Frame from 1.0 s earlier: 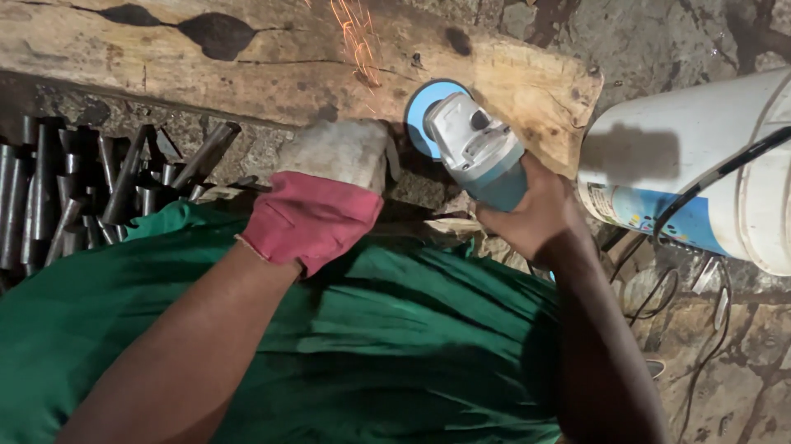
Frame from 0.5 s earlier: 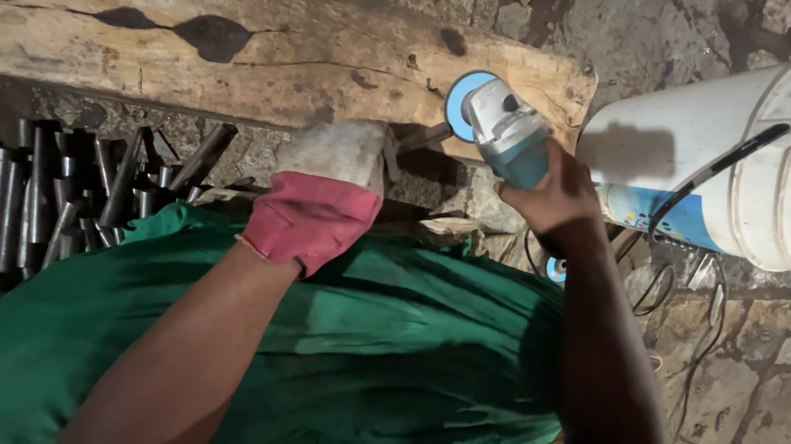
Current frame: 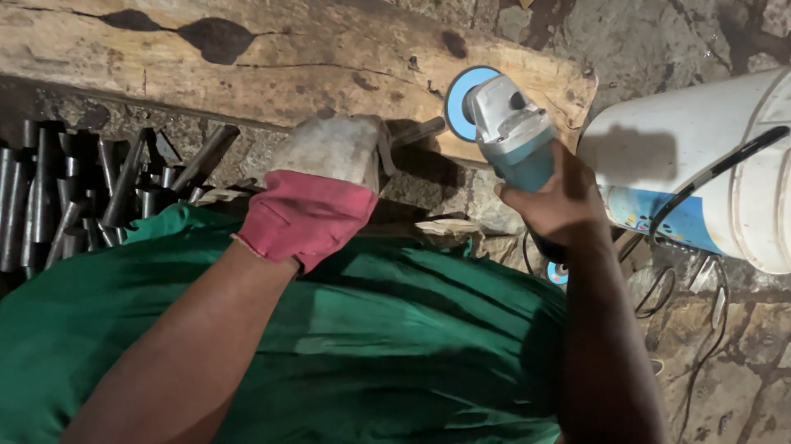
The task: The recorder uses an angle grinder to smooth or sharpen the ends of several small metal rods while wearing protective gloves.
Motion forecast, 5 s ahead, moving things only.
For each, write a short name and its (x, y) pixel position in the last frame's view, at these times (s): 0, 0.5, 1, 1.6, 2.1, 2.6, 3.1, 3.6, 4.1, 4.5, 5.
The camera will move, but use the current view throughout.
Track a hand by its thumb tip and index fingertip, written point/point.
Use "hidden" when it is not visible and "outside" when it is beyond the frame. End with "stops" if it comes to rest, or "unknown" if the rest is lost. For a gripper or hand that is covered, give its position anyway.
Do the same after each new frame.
teal angle grinder with blue disc: (512, 138) (488, 141) (496, 135) (519, 132) (494, 141) (492, 140) (507, 140) (508, 140) (478, 144) (510, 133) (516, 134)
left hand: (366, 156)/(366, 134) (371, 156)/(376, 139) (372, 163)/(373, 146) (375, 154)/(375, 145) (371, 160)/(373, 144) (373, 166)/(375, 149) (370, 157)/(368, 146) (371, 161)/(368, 152) (371, 152)/(370, 138) (370, 157)/(370, 138) (376, 162)/(376, 149)
right hand: (500, 192)/(541, 147) (484, 199)/(503, 152) (486, 191)/(512, 138) (504, 185)/(529, 141) (484, 198)/(510, 149) (483, 198)/(511, 151) (500, 190)/(534, 150) (496, 197)/(534, 153) (475, 206)/(499, 159) (496, 189)/(537, 137) (501, 189)/(529, 143)

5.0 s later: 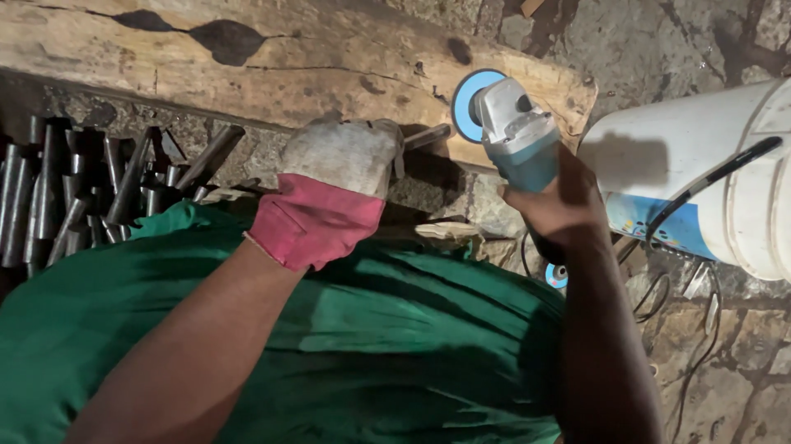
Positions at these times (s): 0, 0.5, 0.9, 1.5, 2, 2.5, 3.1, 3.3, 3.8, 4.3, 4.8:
teal angle grinder with blue disc: (519, 138) (504, 142) (494, 150) (515, 139) (512, 144) (483, 149) (512, 139) (515, 140) (494, 143) (506, 141) (521, 141)
left hand: (382, 163)/(382, 150) (377, 170)/(379, 151) (383, 177)/(390, 151) (375, 163)/(374, 156) (374, 194)/(384, 169) (366, 209)/(376, 184) (370, 206)/(379, 181) (371, 205)/(381, 180) (369, 204)/(379, 178) (365, 207)/(371, 186) (365, 204)/(368, 187)
right hand: (504, 192)/(532, 147) (492, 196)/(520, 145) (486, 205)/(512, 160) (502, 192)/(535, 146) (497, 195)/(534, 150) (480, 209)/(506, 161) (501, 193)/(536, 149) (503, 196)/(534, 145) (486, 202)/(509, 154) (490, 193)/(521, 144) (508, 193)/(531, 150)

